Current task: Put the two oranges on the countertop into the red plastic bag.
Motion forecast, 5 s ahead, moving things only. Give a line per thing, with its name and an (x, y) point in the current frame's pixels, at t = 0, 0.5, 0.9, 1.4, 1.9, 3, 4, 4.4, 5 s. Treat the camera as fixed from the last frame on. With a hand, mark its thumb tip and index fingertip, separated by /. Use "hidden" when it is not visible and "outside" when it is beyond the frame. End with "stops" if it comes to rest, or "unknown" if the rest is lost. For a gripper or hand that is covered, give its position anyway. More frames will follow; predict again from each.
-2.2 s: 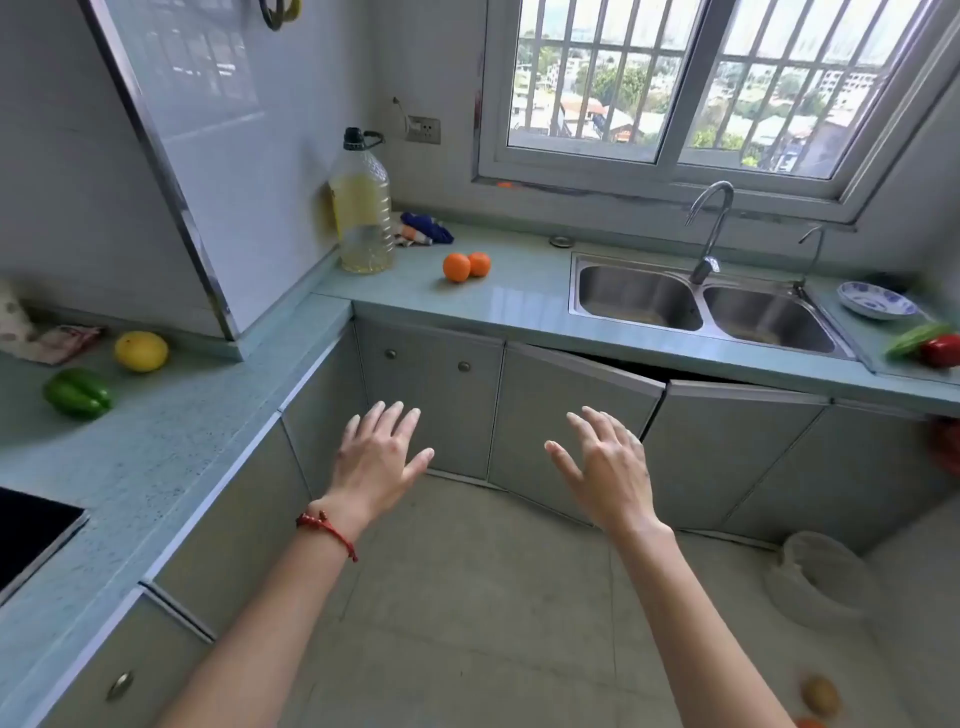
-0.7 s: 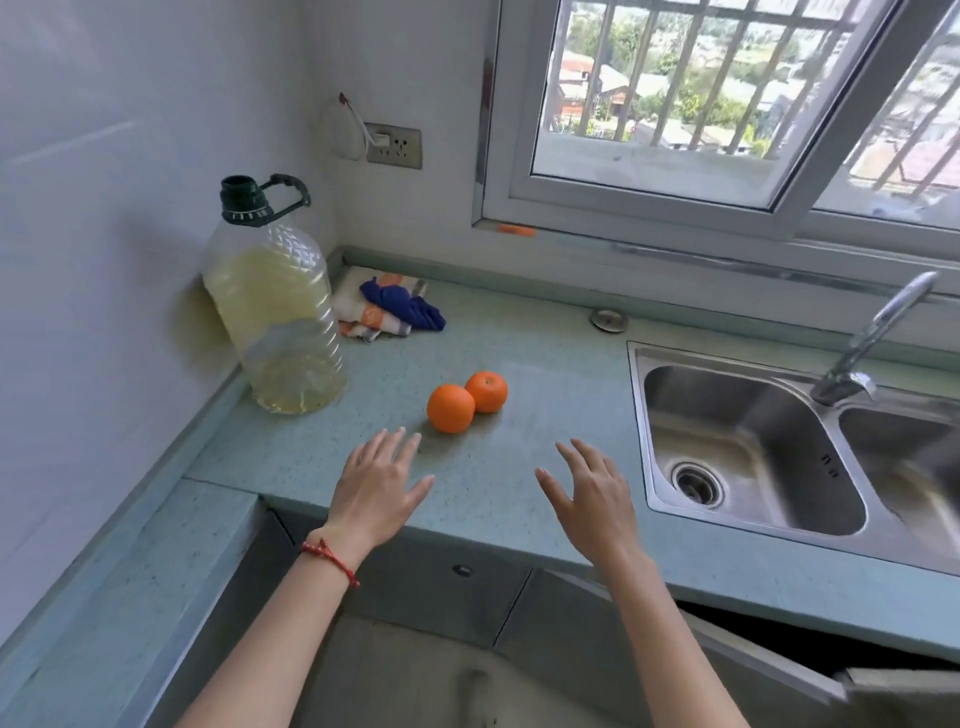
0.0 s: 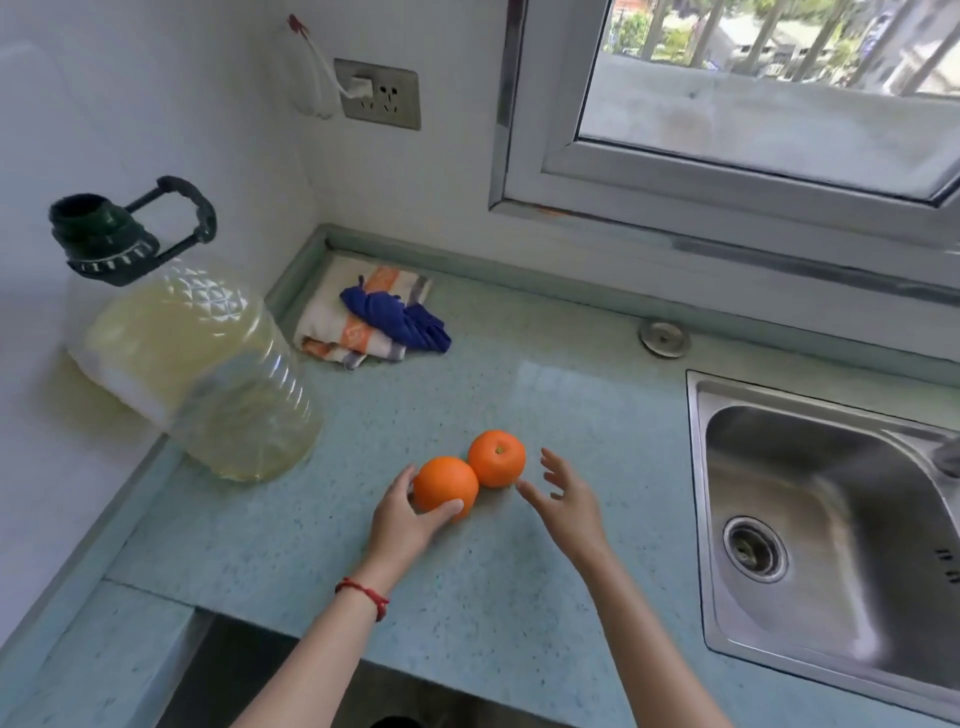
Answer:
larger orange: (446, 486) (437, 481) (397, 479) (354, 525) (270, 717) hidden hidden hidden hidden
smaller orange: (497, 458) (496, 455) (485, 459) (457, 490) (385, 581) outside hidden hidden hidden
left hand: (463, 507)/(417, 466) (461, 490)/(424, 460) (411, 478)/(382, 461) (366, 531)/(343, 508) outside/(252, 701) unknown
right hand: (512, 480)/(540, 448) (480, 466)/(511, 425) (472, 465)/(500, 431) (452, 495)/(465, 458) (385, 598)/(382, 542) outside unknown

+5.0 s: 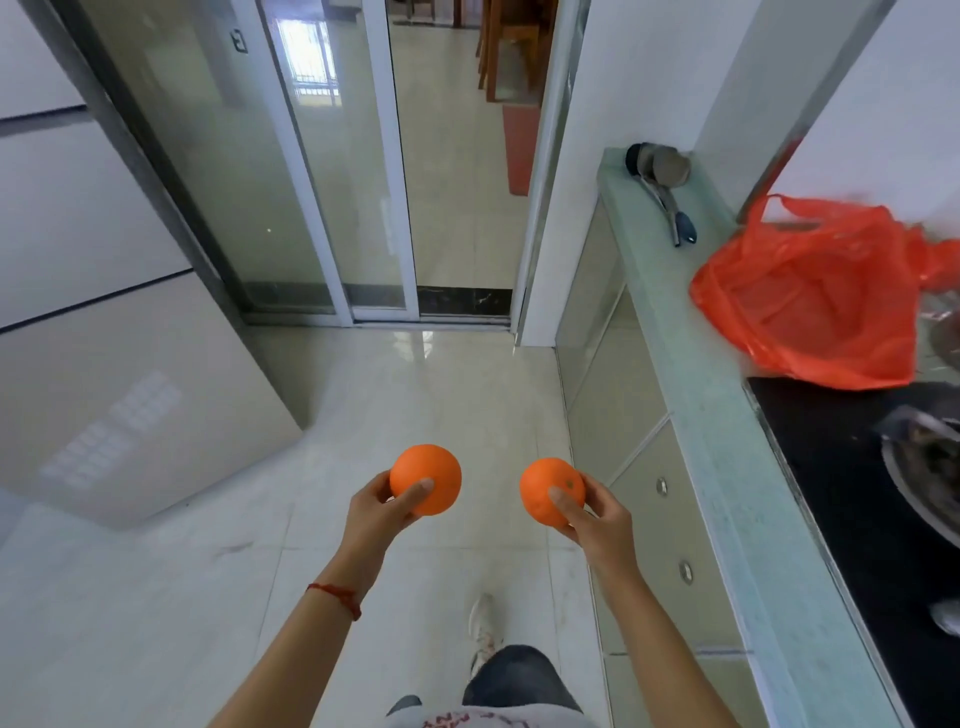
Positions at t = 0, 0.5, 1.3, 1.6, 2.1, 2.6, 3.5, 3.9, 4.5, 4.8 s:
larger orange: (426, 479) (466, 328) (548, 245) (603, 264) (665, 272) (738, 255) (828, 283) (834, 287) stops
smaller orange: (552, 491) (560, 354) (605, 308) (647, 346) (705, 357) (773, 336) (847, 336) stops
left hand: (428, 476)/(414, 465) (468, 320)/(455, 318) (552, 237)/(547, 239) (604, 246)/(601, 266) (671, 253)/(667, 274) (748, 235)/(741, 256) (841, 272)/(828, 277) (849, 280)/(834, 283) (854, 271)/(829, 281) (837, 268)/(821, 270)
right hand: (551, 491)/(566, 470) (559, 338)/(570, 330) (604, 282)/(623, 289) (647, 315)/(670, 333) (709, 325)/(731, 345) (781, 303)/(801, 324) (867, 290)/(867, 337) (867, 301)/(884, 337) (859, 299)/(890, 336) (860, 296)/(882, 331)

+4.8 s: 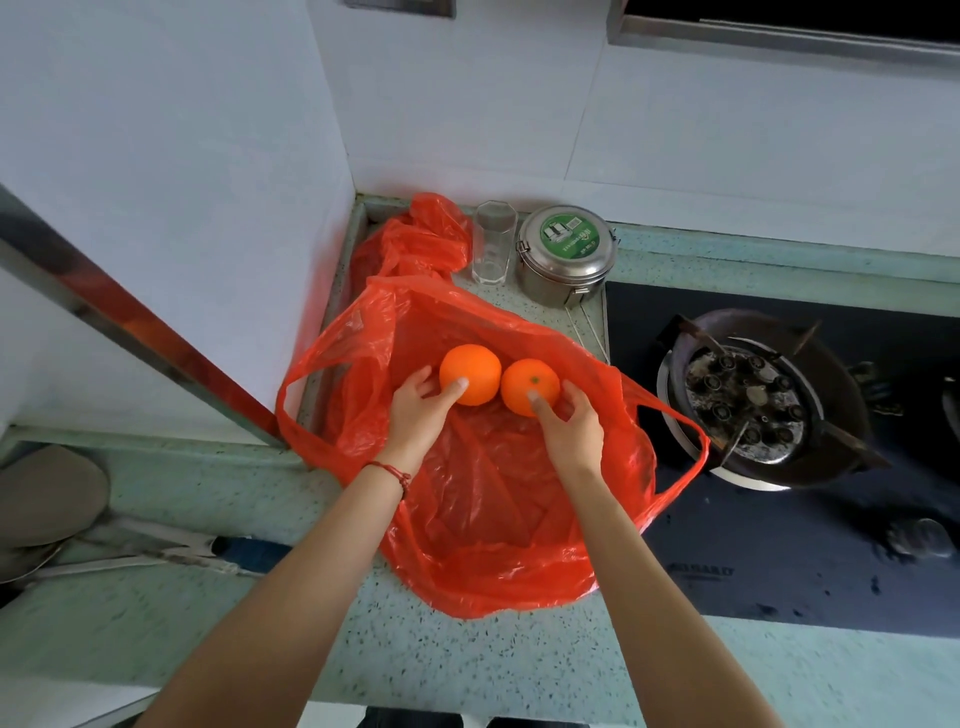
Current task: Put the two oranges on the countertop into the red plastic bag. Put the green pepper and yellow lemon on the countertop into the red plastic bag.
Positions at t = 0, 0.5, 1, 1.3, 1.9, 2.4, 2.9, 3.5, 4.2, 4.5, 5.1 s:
left hand: (465, 379)/(429, 369) (478, 447)/(459, 416) (602, 645)/(575, 568) outside/(696, 682) outside outside outside outside outside outside outside
right hand: (531, 388)/(567, 377) (558, 473)/(590, 437) (697, 692)/(721, 638) outside outside outside outside outside outside outside outside

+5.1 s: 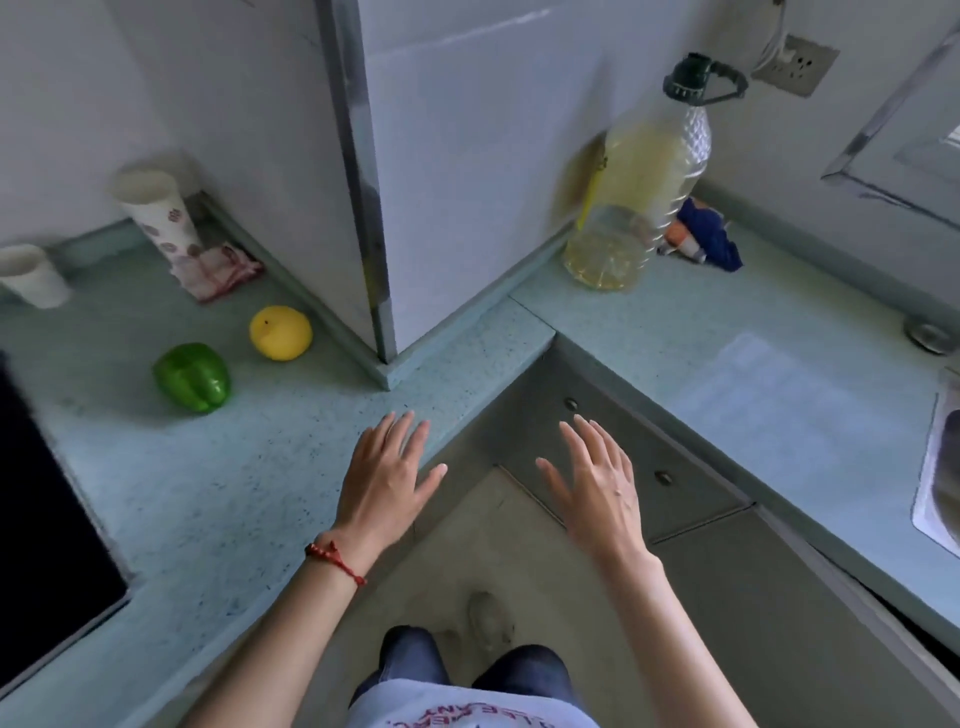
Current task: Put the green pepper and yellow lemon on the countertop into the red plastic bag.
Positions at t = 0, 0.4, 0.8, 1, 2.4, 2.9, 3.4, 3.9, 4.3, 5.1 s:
green bell pepper: (192, 377) (192, 377) (192, 377) (192, 377) (195, 371) (174, 384) (98, 477) (96, 703) outside outside
yellow lemon: (281, 333) (281, 333) (281, 333) (281, 333) (277, 329) (265, 328) (200, 384) (140, 524) outside outside
left hand: (439, 461)/(417, 434) (346, 447)/(316, 455) (280, 468)/(240, 485) (247, 452)/(205, 467) (210, 357)/(186, 362) (179, 369)/(167, 377) (90, 472)/(79, 475) (86, 704)/outside outside outside
right hand: (542, 457)/(564, 430) (438, 411)/(446, 382) (367, 408)/(373, 385) (340, 399)/(348, 373) (259, 345)/(277, 294) (240, 331)/(269, 298) (183, 373)/(192, 361) (125, 515)/(104, 504) outside outside

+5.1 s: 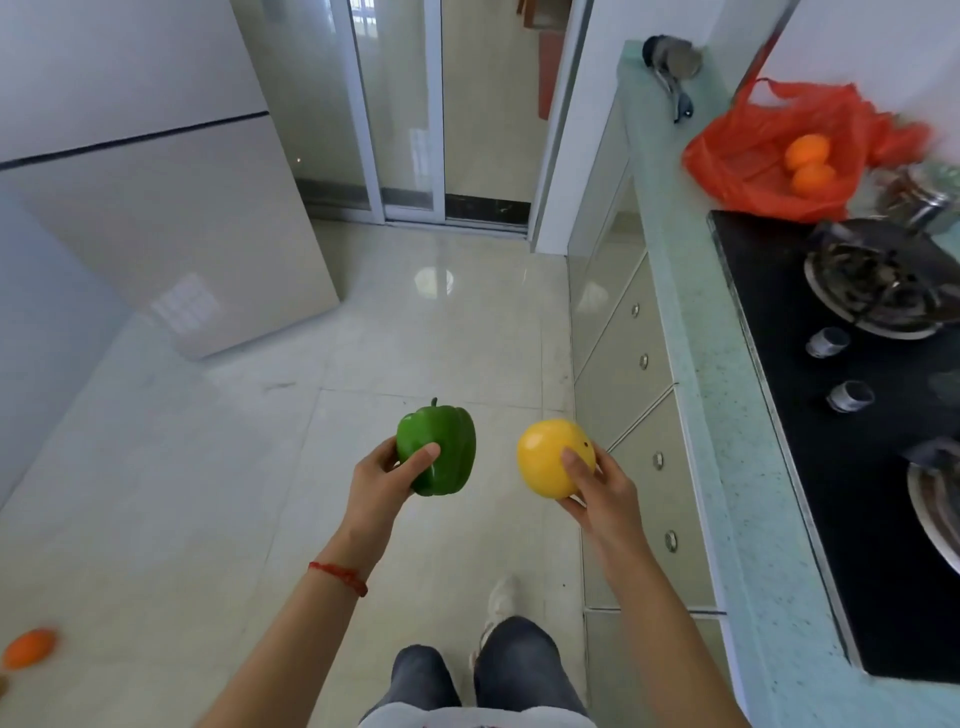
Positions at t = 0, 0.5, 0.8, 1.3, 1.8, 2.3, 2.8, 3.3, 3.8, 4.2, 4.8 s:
green bell pepper: (437, 447) (478, 284) (482, 227) (464, 140) (489, 109) (546, 83) (621, 74) (680, 96) (743, 115) (772, 142) (771, 162)
yellow lemon: (555, 458) (570, 294) (564, 238) (540, 163) (557, 122) (592, 101) (642, 118) (687, 143) (762, 154) (782, 172) (782, 186)
left hand: (442, 447)/(436, 438) (477, 276)/(476, 271) (482, 218)/(480, 216) (464, 130)/(463, 131) (491, 93)/(486, 105) (548, 70)/(545, 77) (626, 58)/(624, 77) (685, 78)/(684, 101) (751, 102)/(750, 116) (779, 137)/(782, 136) (781, 154)/(781, 159)
right hand: (562, 451)/(573, 434) (578, 277)/(582, 275) (570, 221)/(574, 222) (542, 145)/(548, 153) (559, 106)/(564, 115) (597, 85)/(602, 94) (649, 102)/(657, 121) (694, 131)/(701, 147) (774, 136)/(779, 163) (796, 154)/(799, 179) (797, 163)/(801, 199)

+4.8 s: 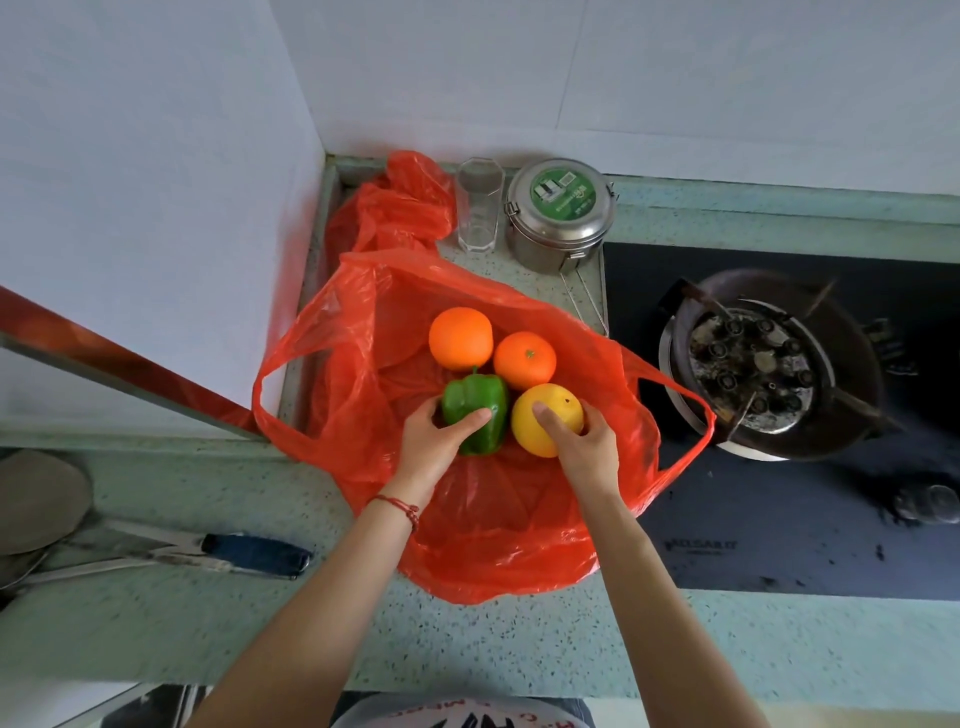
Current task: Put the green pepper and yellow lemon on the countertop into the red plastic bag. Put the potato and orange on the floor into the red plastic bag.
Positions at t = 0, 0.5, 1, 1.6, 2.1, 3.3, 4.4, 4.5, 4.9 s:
left hand: (489, 409)/(470, 395) (487, 416)/(470, 398) (481, 448)/(452, 409) (547, 587)/(537, 507) outside outside outside outside unknown
right hand: (537, 402)/(572, 394) (546, 412)/(587, 399) (567, 453)/(611, 432) (628, 626)/(684, 599) outside outside unknown

